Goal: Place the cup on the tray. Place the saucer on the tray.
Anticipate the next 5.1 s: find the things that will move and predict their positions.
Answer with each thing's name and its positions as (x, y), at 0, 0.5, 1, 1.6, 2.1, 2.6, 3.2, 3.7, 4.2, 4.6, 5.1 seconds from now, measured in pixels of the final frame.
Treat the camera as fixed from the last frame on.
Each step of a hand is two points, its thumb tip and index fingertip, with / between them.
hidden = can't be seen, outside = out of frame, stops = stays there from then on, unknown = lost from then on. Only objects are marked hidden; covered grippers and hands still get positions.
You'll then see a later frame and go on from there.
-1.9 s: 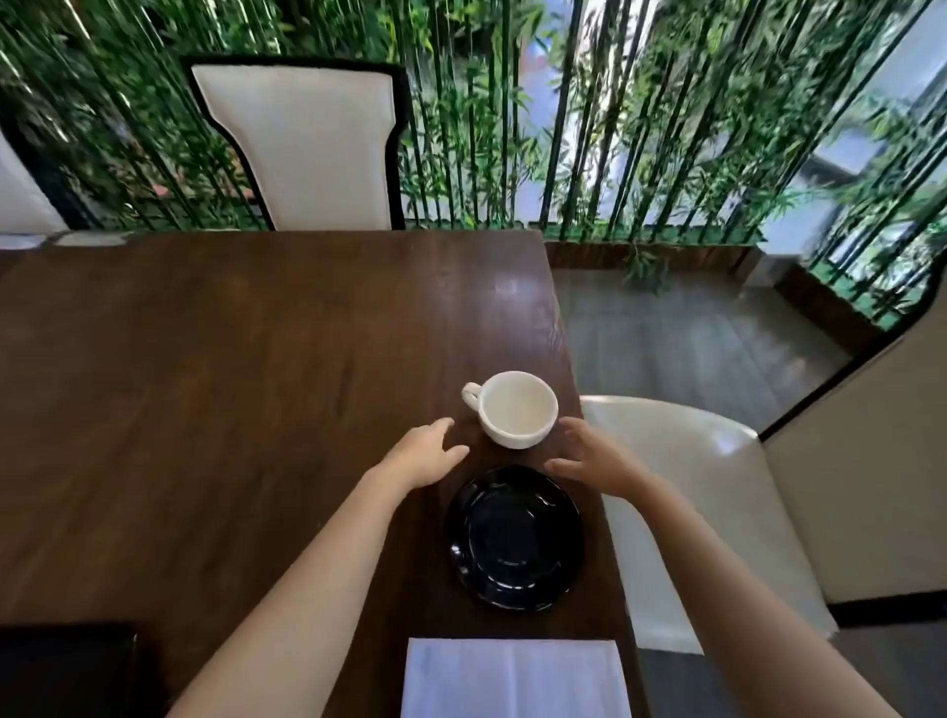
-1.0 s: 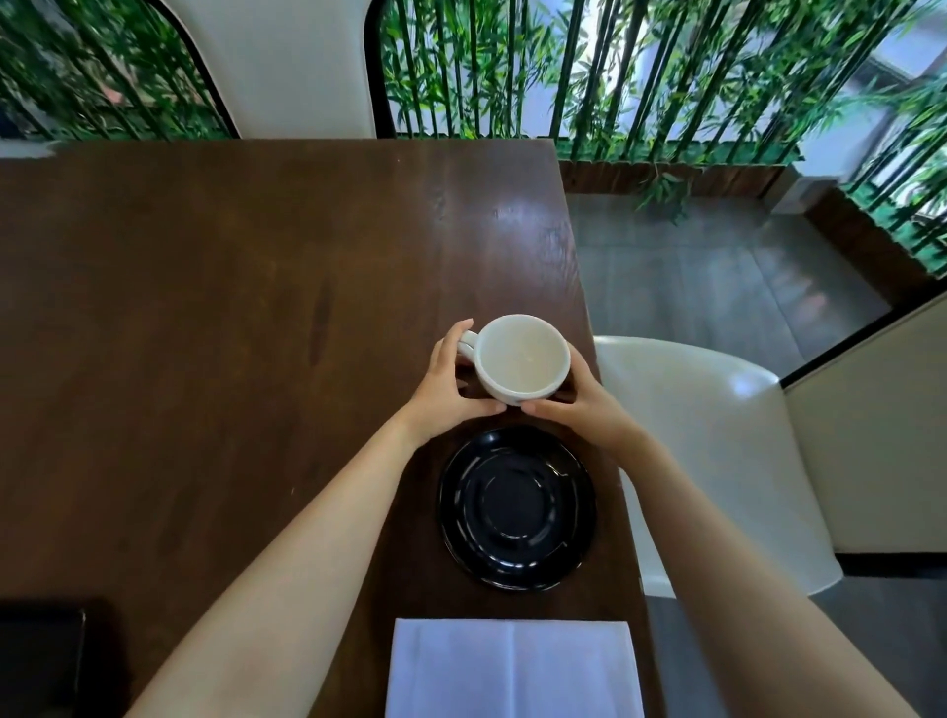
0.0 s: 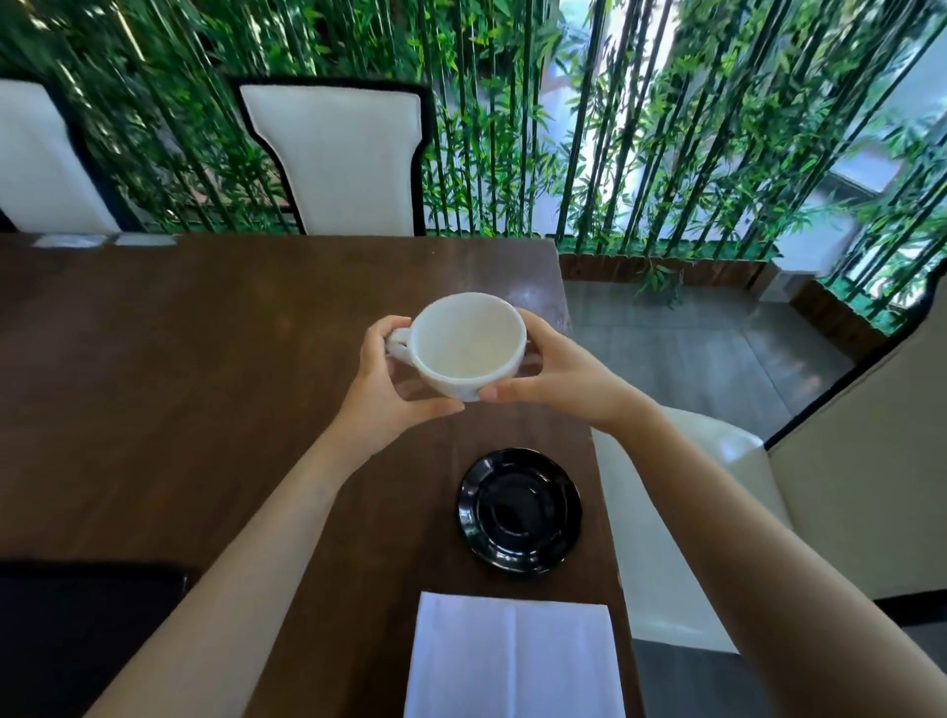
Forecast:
white cup: (468, 345) (244, 384) outside outside outside outside stops
left hand: (456, 404)/(413, 320) (249, 471)/(148, 348) outside outside outside outside outside outside (354, 535)/(359, 487) (458, 528)/(452, 487) (485, 497)/(469, 469)
right hand: (481, 393)/(484, 313) (260, 460)/(258, 327) outside outside outside outside outside (125, 572)/(156, 502) (491, 568)/(492, 510) (587, 551)/(586, 510) (563, 523)/(568, 488)

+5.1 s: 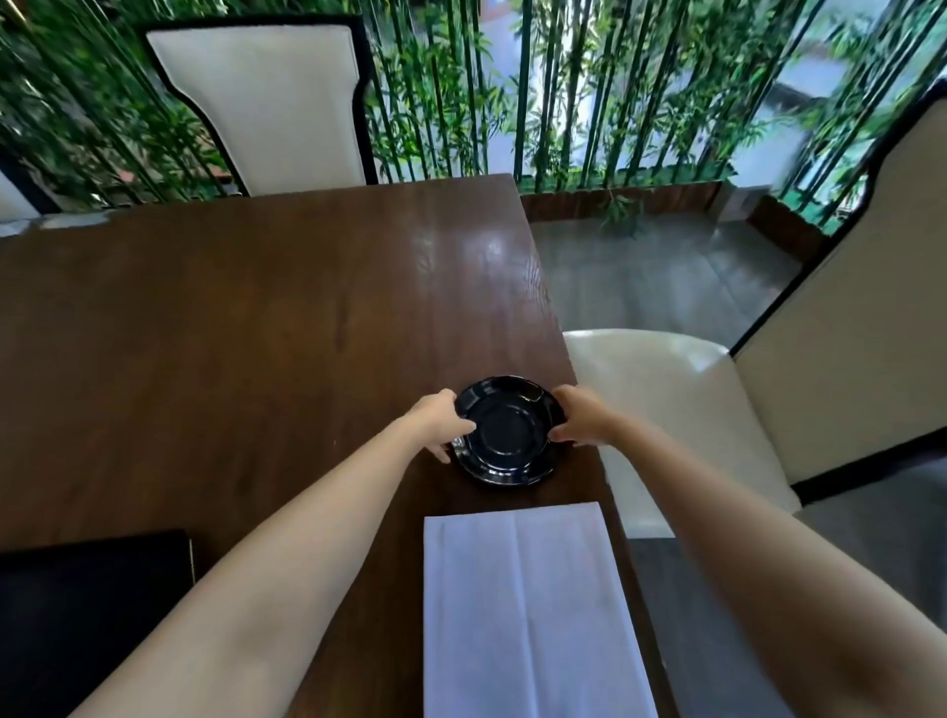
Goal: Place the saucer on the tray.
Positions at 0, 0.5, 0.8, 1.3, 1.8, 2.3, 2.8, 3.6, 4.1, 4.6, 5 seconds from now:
black saucer: (507, 429) (507, 429) (507, 429) (474, 416) (318, 458) outside outside outside outside outside outside
left hand: (473, 424)/(454, 402) (463, 435)/(462, 405) (460, 438)/(460, 403) (420, 429)/(430, 390) (247, 479)/(259, 415) outside outside outside outside outside (24, 683)/(66, 628)
right hand: (550, 437)/(551, 405) (552, 437)/(541, 398) (561, 433)/(534, 399) (544, 420)/(505, 378) (400, 448)/(347, 402) (94, 643)/(21, 601) outside outside outside outside/(2, 670) (179, 650)/(187, 594)

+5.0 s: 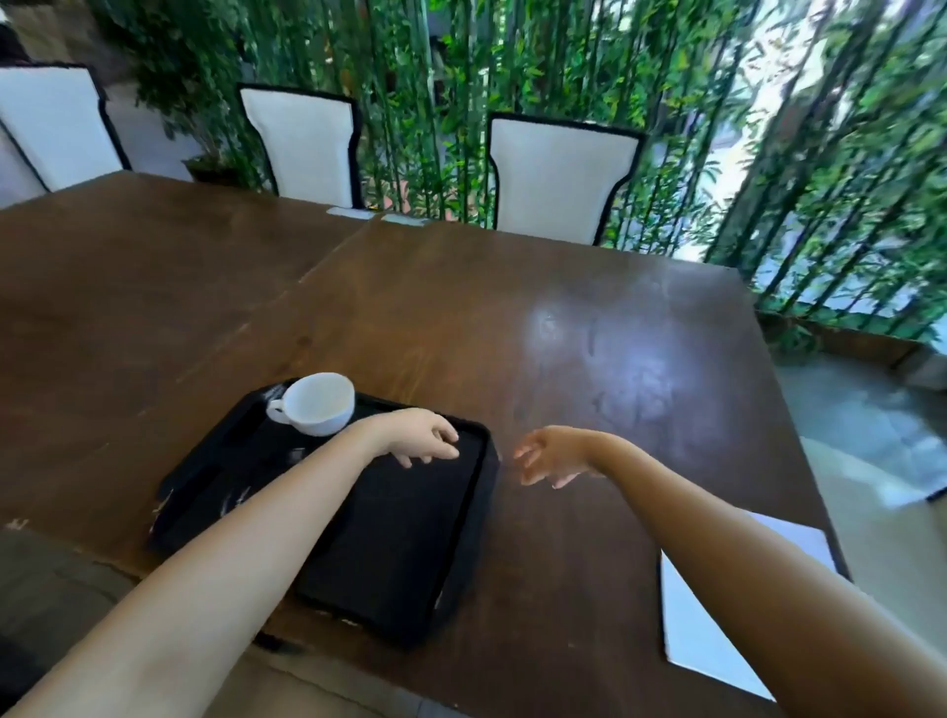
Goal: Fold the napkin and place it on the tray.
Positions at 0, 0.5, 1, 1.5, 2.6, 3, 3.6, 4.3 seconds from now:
white cloth napkin: (732, 607) (732, 607) (743, 597) (733, 597) (723, 581) (727, 577) (717, 561) (694, 551)
left hand: (458, 450)/(459, 437) (647, 487)/(638, 470) (743, 605)/(719, 559) (706, 566)/(712, 537) (708, 661)/(702, 666) (685, 628)/(684, 605) (658, 553)/(660, 553) (639, 499)/(635, 502)
right hand: (524, 478)/(513, 455) (740, 528)/(722, 498) (829, 624)/(800, 578) (852, 711)/(835, 694) (804, 702)/(798, 680) (827, 631)/(843, 635) (812, 565)/(809, 580) (782, 522)/(774, 526)

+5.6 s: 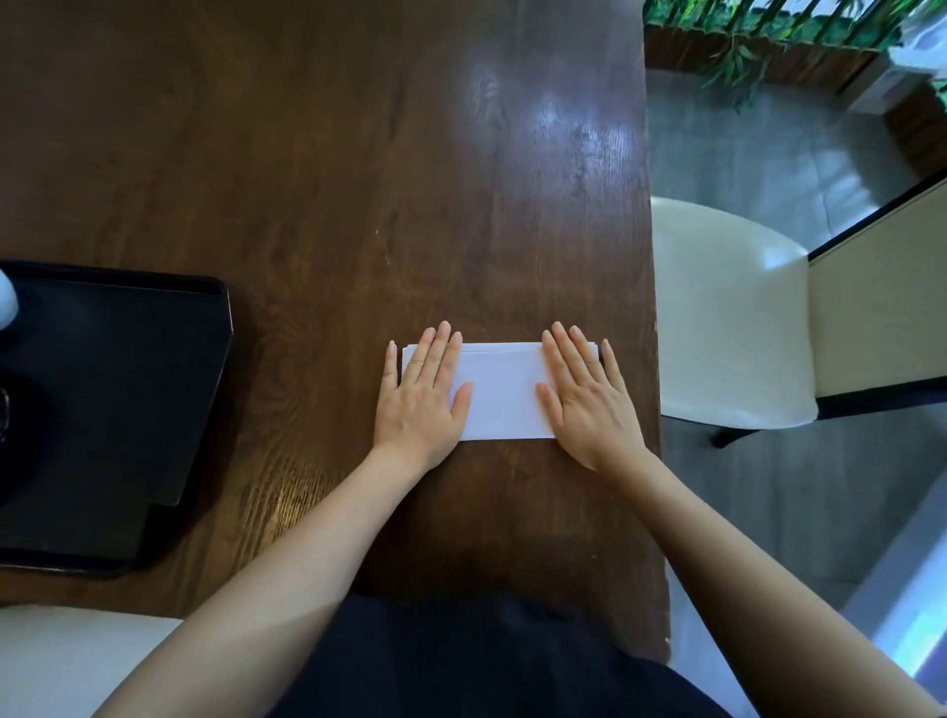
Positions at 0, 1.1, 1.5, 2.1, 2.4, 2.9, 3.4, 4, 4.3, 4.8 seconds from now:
white cloth napkin: (503, 391) (480, 414) (498, 435) (498, 441) (495, 438) (481, 397) (479, 382) (484, 384) (487, 382) (477, 386)
left hand: (467, 381)/(450, 332) (508, 494)/(504, 451) (495, 542)/(490, 531) (482, 537)/(479, 544) (489, 548)/(481, 518) (439, 388)/(442, 375) (427, 343)/(435, 344) (471, 376)/(461, 340) (478, 379)/(458, 334) (466, 375)/(456, 329)
right hand: (541, 379)/(548, 333) (563, 499)/(552, 461) (579, 520)/(558, 489) (568, 520)/(561, 505) (559, 493)/(552, 482) (519, 366)/(512, 369) (505, 325)/(500, 327) (499, 327)/(495, 314) (495, 325)/(491, 297) (481, 375)/(478, 329)

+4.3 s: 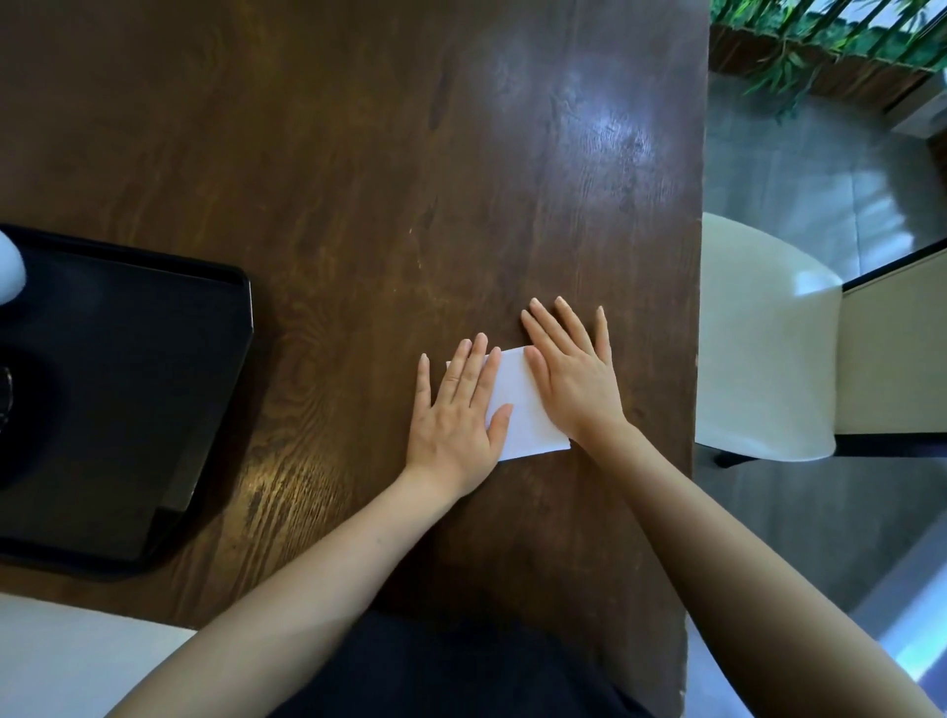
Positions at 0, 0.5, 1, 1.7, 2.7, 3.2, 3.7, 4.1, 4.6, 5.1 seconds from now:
white cloth napkin: (515, 404) (506, 408) (502, 410) (504, 407) (541, 365) (529, 340) (310, 286) outside (24, 353) (117, 372)
left hand: (507, 401)/(488, 350) (496, 397)/(488, 346) (492, 398)/(489, 346) (522, 362)/(509, 331) (498, 300)/(499, 343) (459, 286)/(465, 306) (155, 232)/(205, 258) outside outside (94, 425)/(80, 400)
right hand: (530, 346)/(526, 313) (511, 398)/(512, 348) (508, 404)/(513, 349) (538, 420)/(546, 368) (591, 328)/(590, 371) (594, 286)/(586, 342) (363, 181)/(389, 255) outside/(84, 312) (24, 278)/(92, 314) (140, 334)/(136, 331)

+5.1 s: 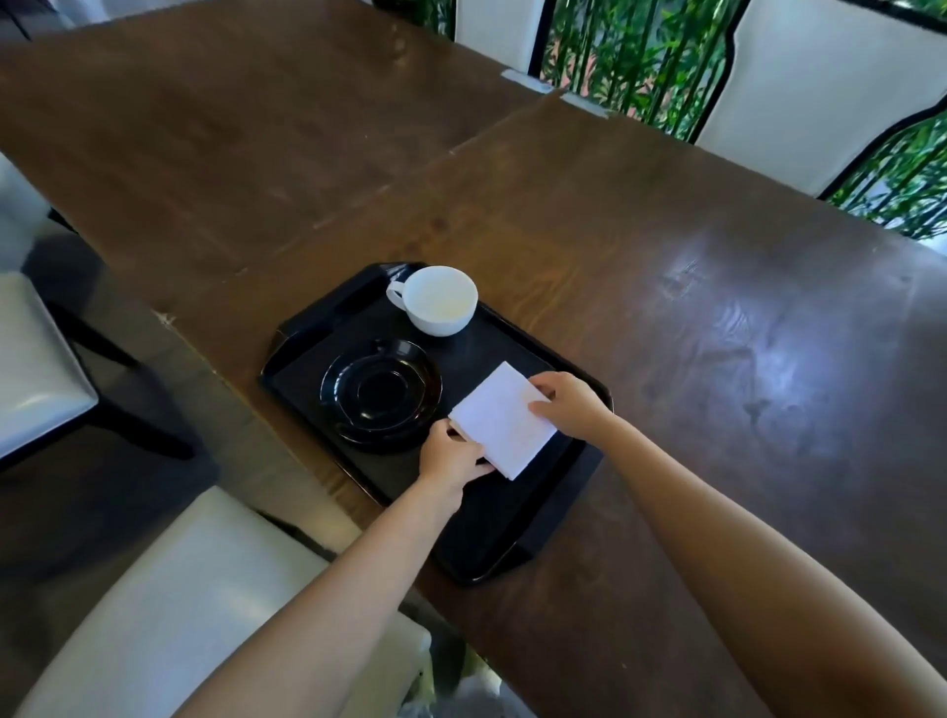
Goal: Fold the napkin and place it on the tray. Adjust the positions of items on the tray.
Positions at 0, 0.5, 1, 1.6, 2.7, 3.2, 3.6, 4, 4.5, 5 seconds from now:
left hand: (485, 450)/(470, 425) (478, 447)/(469, 428) (468, 457)/(456, 422) (433, 409)/(437, 390) (410, 305)/(417, 299) (414, 312)/(422, 294) (415, 314)/(424, 295) (347, 333)/(351, 318) (331, 366)/(341, 349) (326, 357)/(327, 337)
right hand: (533, 401)/(521, 395) (523, 406)/(529, 378) (501, 419)/(524, 379) (492, 407)/(524, 365) (446, 328)/(465, 286) (448, 334)/(478, 293) (449, 337)/(482, 296) (472, 361)/(480, 347) (432, 377)/(436, 364) (429, 371)/(437, 348)

